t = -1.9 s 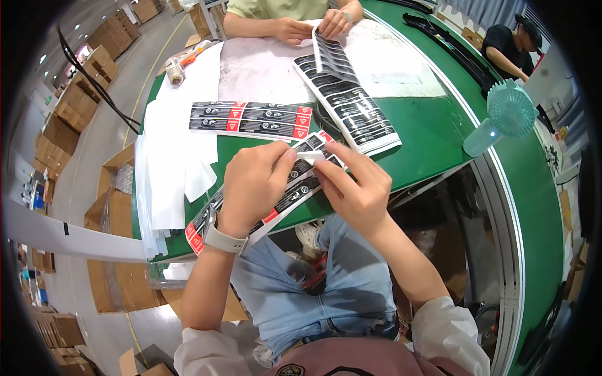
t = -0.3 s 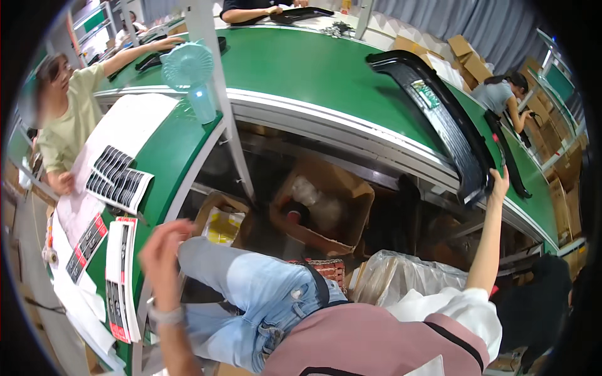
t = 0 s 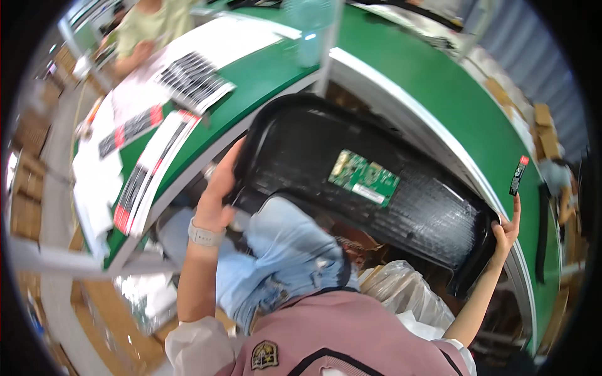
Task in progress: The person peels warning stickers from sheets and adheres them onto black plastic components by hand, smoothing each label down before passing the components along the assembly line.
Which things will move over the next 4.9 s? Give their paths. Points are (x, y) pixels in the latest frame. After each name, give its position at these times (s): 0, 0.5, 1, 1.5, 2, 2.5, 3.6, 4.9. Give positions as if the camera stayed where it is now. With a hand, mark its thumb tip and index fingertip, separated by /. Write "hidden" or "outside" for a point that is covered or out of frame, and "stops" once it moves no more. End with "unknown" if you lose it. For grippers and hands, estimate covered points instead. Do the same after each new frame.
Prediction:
black plastic panel with circuit board: (365, 188) (175, 259) (209, 266) (191, 270) (203, 264) (202, 270) (209, 267) (384, 58)
red and black warning sticker: (518, 176) (314, 98) (249, 246) (202, 282) (204, 282) (210, 285) (207, 286) hidden
left hand: (228, 172)/(252, 143) (156, 285)/(160, 273) (195, 287)/(190, 286) (187, 296)/(188, 301) (188, 295)/(186, 304) (196, 297)/(190, 309) (193, 297)/(182, 310) (126, 279)/(135, 283)
right hand: (498, 222)/(517, 194) (329, 153)/(321, 126) (269, 236)/(269, 212) (223, 262)/(221, 259) (221, 261)/(224, 258) (225, 262)/(228, 259) (223, 265)/(226, 258) (453, 154)/(454, 149)

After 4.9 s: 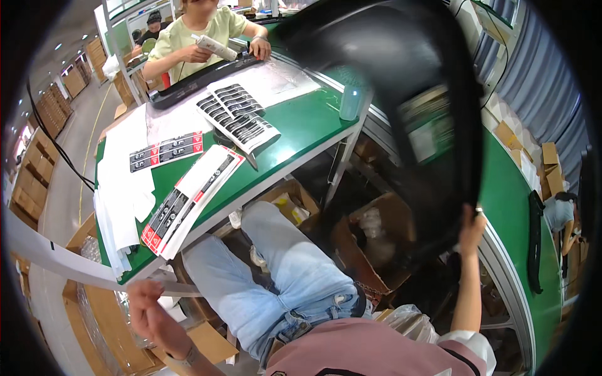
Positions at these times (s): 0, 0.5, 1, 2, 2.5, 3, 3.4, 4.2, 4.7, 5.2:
black plastic panel with circuit board: (414, 118) (482, 160) (430, 136) (430, 136) hidden hidden hidden hidden hidden hidden
black plastic panel with circuit board: (534, 243) (534, 243) (534, 243) (534, 243) (534, 243) (534, 243) (534, 243) (534, 243) (518, 199) (485, 197)
red and black warning sticker: hidden hidden (190, 169) (197, 167) (196, 167) (196, 167) (197, 170) (278, 236) (530, 197) (437, 155)
stack of warning sticker sheets: (193, 199) (193, 199) (192, 202) (197, 204) (198, 206) (197, 206) (198, 206) (185, 207) (196, 186) (190, 204)
left hand: (150, 300)/(158, 305) (190, 231)/(179, 223) (171, 207)/(157, 196) (182, 206)/(175, 194) (182, 205)/(175, 194) (183, 205)/(176, 198) (183, 203)/(173, 194) (143, 203)/(156, 198) (176, 205)/(179, 214) (430, 199)/(433, 203)
right hand: (465, 206)/(466, 202) (508, 175)/(510, 176) (259, 162)/(249, 153) (196, 194)/(187, 185) (193, 188)/(187, 181) (193, 189)/(185, 184) (195, 197)/(188, 191) (299, 236)/(303, 229) (509, 227)/(525, 202) (434, 240)/(455, 196)

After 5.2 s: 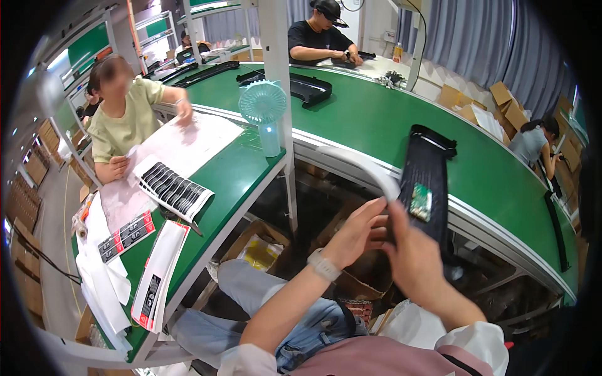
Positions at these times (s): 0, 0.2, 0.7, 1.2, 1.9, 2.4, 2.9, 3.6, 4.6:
black plastic panel with circuit board: (425, 188) (406, 201) (280, 314) (205, 336) (181, 344) (192, 338) (196, 338) (192, 347) (198, 342)
red and black warning sticker: (362, 164) (371, 189) (262, 236) (225, 253) (199, 349) (210, 349) (210, 352) (211, 353) (215, 354)
left hand: (374, 207)/(382, 206) (378, 235)/(373, 201) (224, 353)/(232, 318) (208, 361)/(194, 342) (190, 370)/(194, 363) (194, 360)/(196, 368) (197, 363)/(196, 372) (200, 364)/(191, 374) (200, 366)/(190, 375)
right hand: (389, 246)/(392, 200) (390, 276)/(407, 218) (341, 234)/(305, 232) (268, 283)/(249, 275) (216, 329)/(217, 326) (223, 328)/(225, 326) (222, 331)/(224, 329) (224, 332)/(224, 329) (225, 337)/(209, 324)

